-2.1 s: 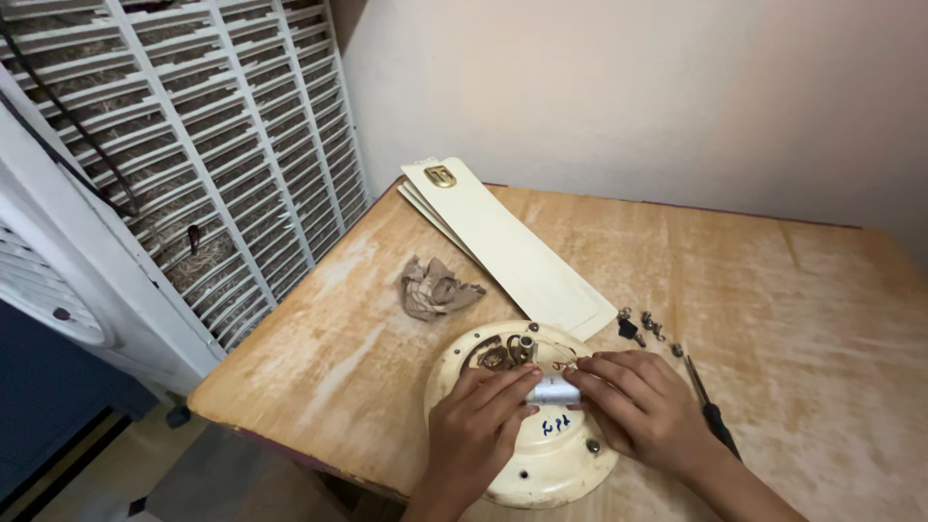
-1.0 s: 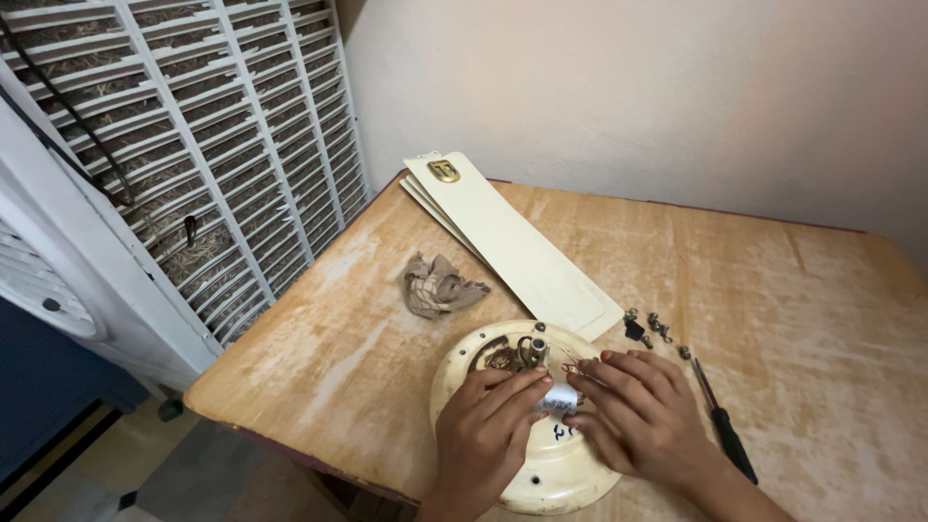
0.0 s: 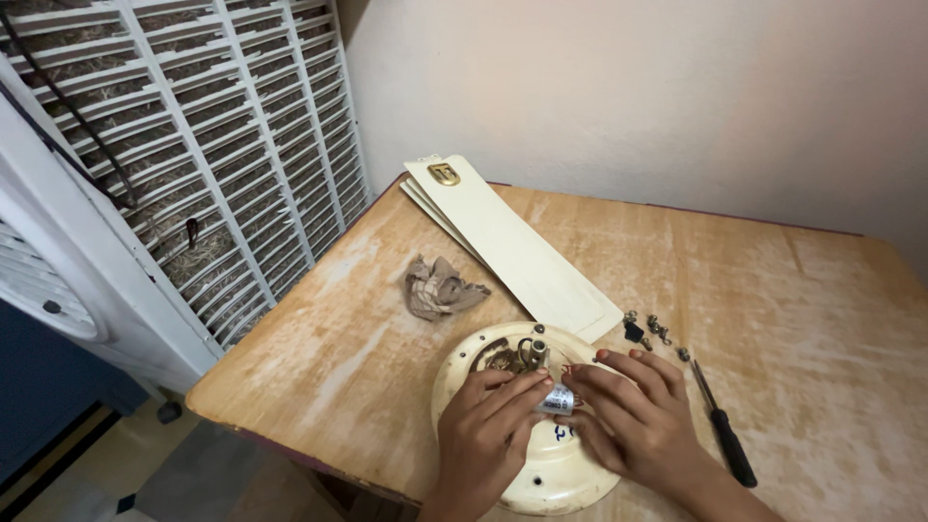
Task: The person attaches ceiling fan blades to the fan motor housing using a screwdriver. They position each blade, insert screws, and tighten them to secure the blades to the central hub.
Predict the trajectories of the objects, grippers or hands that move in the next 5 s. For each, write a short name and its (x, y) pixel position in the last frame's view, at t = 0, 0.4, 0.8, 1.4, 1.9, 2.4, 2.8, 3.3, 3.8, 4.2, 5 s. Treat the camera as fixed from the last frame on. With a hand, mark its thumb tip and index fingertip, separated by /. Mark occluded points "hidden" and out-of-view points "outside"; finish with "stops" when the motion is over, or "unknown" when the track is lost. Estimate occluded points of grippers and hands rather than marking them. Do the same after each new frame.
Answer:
cream round fan motor housing: (531, 418) (531, 418) (527, 417) (521, 411) (448, 396) (440, 380) stops
small metal screw: (683, 354) (683, 354) (683, 354) (683, 354) (683, 354) (683, 354) (682, 352) (682, 351) (680, 342) (662, 338) (619, 336)
silver cylindrical capacitor: (550, 397) (545, 399) (537, 394) (530, 396) (447, 372) (437, 360) stops
left hand: (529, 417)/(548, 381) (541, 418)/(542, 381) (515, 424)/(490, 380) (519, 443)/(492, 402) (423, 414)/(420, 387) (429, 422)/(430, 417) (604, 409)/(608, 381) (628, 356)/(656, 335) (654, 354)/(660, 337) (661, 348)/(665, 328) (623, 343)/(620, 328)
right hand: (577, 415)/(573, 379) (576, 414)/(583, 366) (591, 372)/(594, 358) (586, 373)/(580, 352) (515, 359)/(521, 337) (516, 362)/(519, 336) (664, 342)/(661, 320) (673, 357)/(686, 346) (685, 344)/(685, 338) (672, 335)/(670, 327) (629, 357)/(628, 341)

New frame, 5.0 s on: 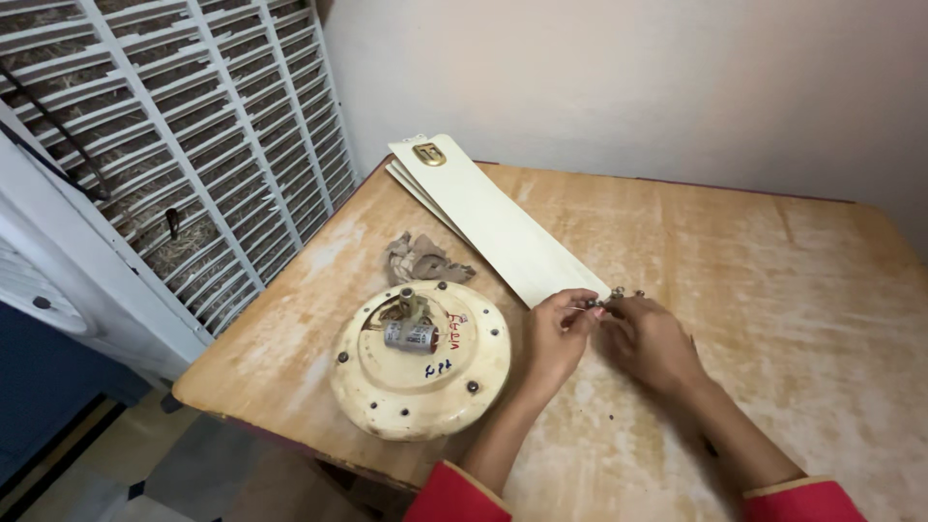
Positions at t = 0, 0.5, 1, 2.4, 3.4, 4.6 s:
cream fan blade: (496, 225) (496, 225) (495, 229) (521, 236) (617, 257) (588, 278)
small metal screw: (594, 304) (583, 301) (617, 300) hidden hidden hidden
left hand: (600, 311)/(597, 296) (578, 313)/(581, 297) (555, 305)/(516, 273) (564, 313)/(549, 299) (616, 326)/(582, 296) (593, 286)/(588, 269)
right hand: (607, 325)/(606, 309) (590, 308)/(588, 295) (634, 298)/(621, 288) (637, 285)/(609, 313) (701, 296)/(700, 293) (784, 424)/(756, 381)

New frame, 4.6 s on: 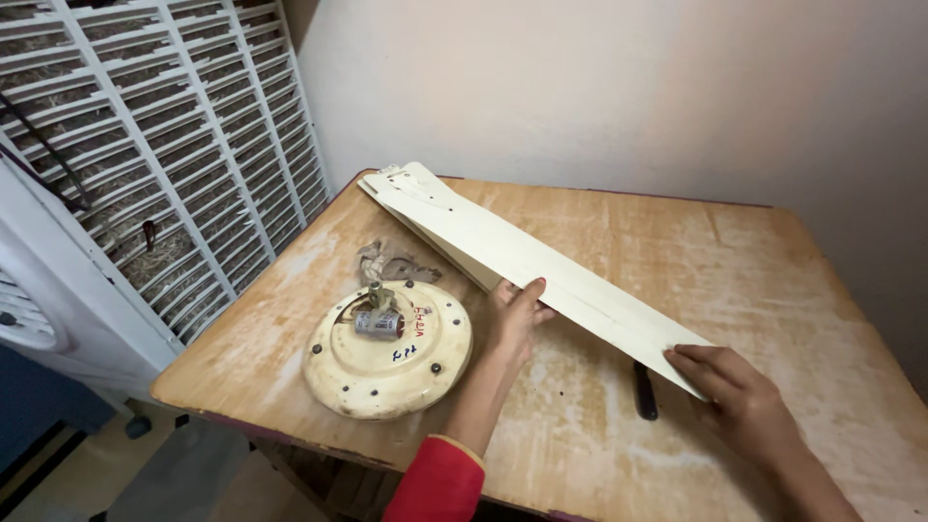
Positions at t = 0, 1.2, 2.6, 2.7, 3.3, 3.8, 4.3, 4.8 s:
cream fan blade: (536, 276) (552, 285) (587, 342) (606, 350) (634, 359) (630, 366) (617, 381) (615, 404)
silver cylindrical capacitor: (378, 323) (378, 323) (378, 323) (378, 323) (378, 323) (370, 317) (362, 311) (359, 310)
left hand: (540, 282)/(537, 268) (550, 299)/(536, 288) (556, 337)/(556, 325) (574, 349)/(575, 338) (400, 336)/(407, 322) (414, 301)/(372, 276) (389, 323)/(390, 283) (395, 322)/(382, 289)
right hand: (696, 392)/(670, 354) (697, 376)/(691, 354) (664, 401)/(664, 368) (639, 404)/(638, 371) (641, 387)/(627, 357) (645, 416)/(624, 365) (634, 433)/(617, 383) (637, 455)/(621, 409)

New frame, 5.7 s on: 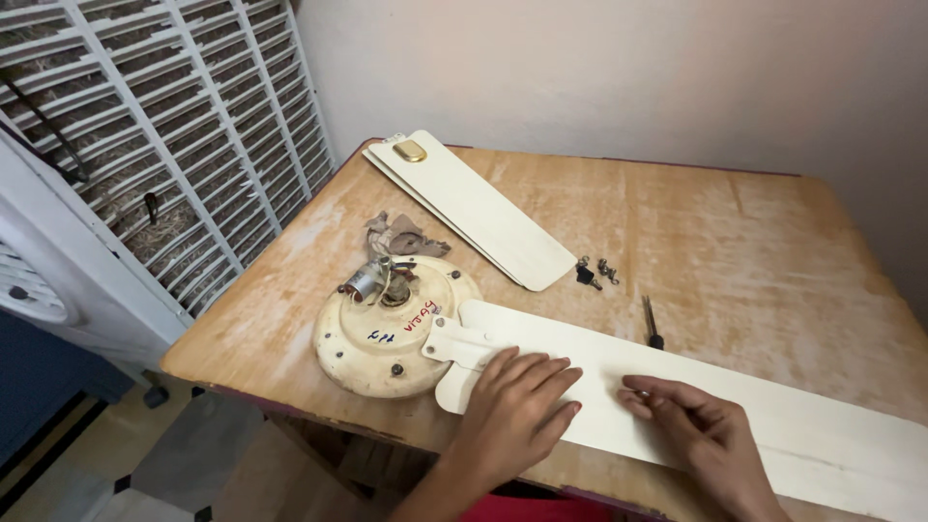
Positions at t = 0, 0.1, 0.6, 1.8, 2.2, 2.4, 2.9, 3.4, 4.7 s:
cream round fan motor housing: (397, 326) (397, 326) (397, 326) (397, 326) (397, 326) (397, 326) (397, 326) (397, 331) (432, 354)
cream fan blade: (660, 400) (660, 401) (661, 402) (661, 402) (658, 408) (651, 408) (644, 402) (630, 390) (681, 395)
black-handled screwdriver: (655, 341) (655, 341) (655, 341) (656, 341) (648, 313) (661, 252) (551, 282) (522, 435) (597, 454)
small metal screw: hidden hidden (597, 378) (574, 382) (541, 407) (530, 406) hidden hidden (392, 344)
left hand: (575, 407)/(575, 375) (579, 405)/(579, 372) (588, 399)/(590, 374) (565, 391)/(566, 377) (535, 413)/(535, 400) (525, 414)/(525, 401) (398, 357)/(405, 349) (340, 283)/(346, 271) (391, 356)/(401, 345)
right hand: (659, 400)/(634, 386) (652, 396)/(628, 378) (611, 377)/(606, 343) (671, 332)/(684, 338) (642, 307)/(660, 313) (663, 254)/(662, 256) (573, 307)/(572, 309) (562, 417)/(528, 368) (634, 431)/(598, 388)

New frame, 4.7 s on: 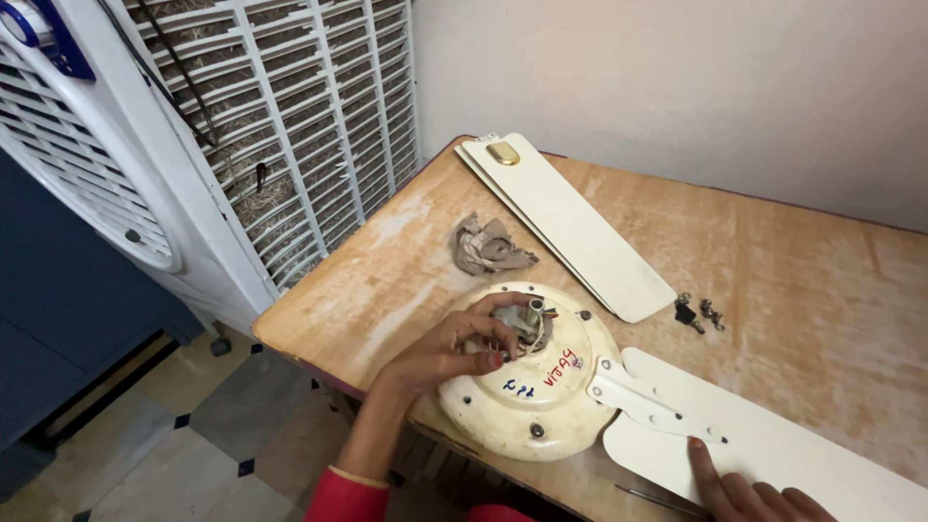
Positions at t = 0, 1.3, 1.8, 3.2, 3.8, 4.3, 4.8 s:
cream fan blade: (798, 467) (843, 509) (846, 512) outside outside outside outside
black-handled screwdriver: (705, 516) (702, 519) (703, 521) outside outside (761, 489) (748, 402)
small metal screw: (500, 355) hidden hidden hidden hidden hidden (605, 399)
left hand: (502, 368)/(507, 357) (591, 409)/(627, 389) (589, 404)/(626, 394) (592, 405)/(620, 402) (589, 407)/(612, 407) (598, 405)/(610, 393) (605, 409)/(607, 391)
right hand: (733, 495)/(695, 438) (711, 511)/(706, 443) (701, 514)/(705, 444) (733, 510)/(701, 450) outside/(701, 456) (722, 474)/(747, 425) (756, 430)/(741, 388)

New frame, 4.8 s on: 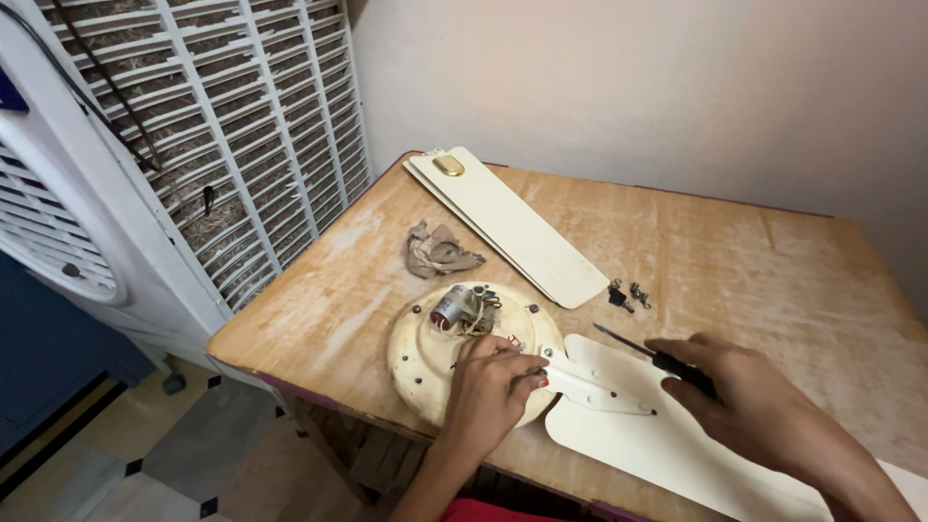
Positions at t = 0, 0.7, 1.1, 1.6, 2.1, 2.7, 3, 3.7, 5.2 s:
black-handled screwdriver: (660, 360) (602, 289) (591, 317) (577, 329) (578, 330) (569, 331) (570, 331) (576, 327) (563, 328)
right hand: (666, 382)/(655, 350) (637, 286)/(640, 257) (602, 298)/(612, 269) (586, 319)/(596, 288) (585, 319)/(595, 289) (567, 323)/(589, 294) (562, 324)/(589, 302) (572, 313)/(596, 291) (550, 322)/(579, 271)

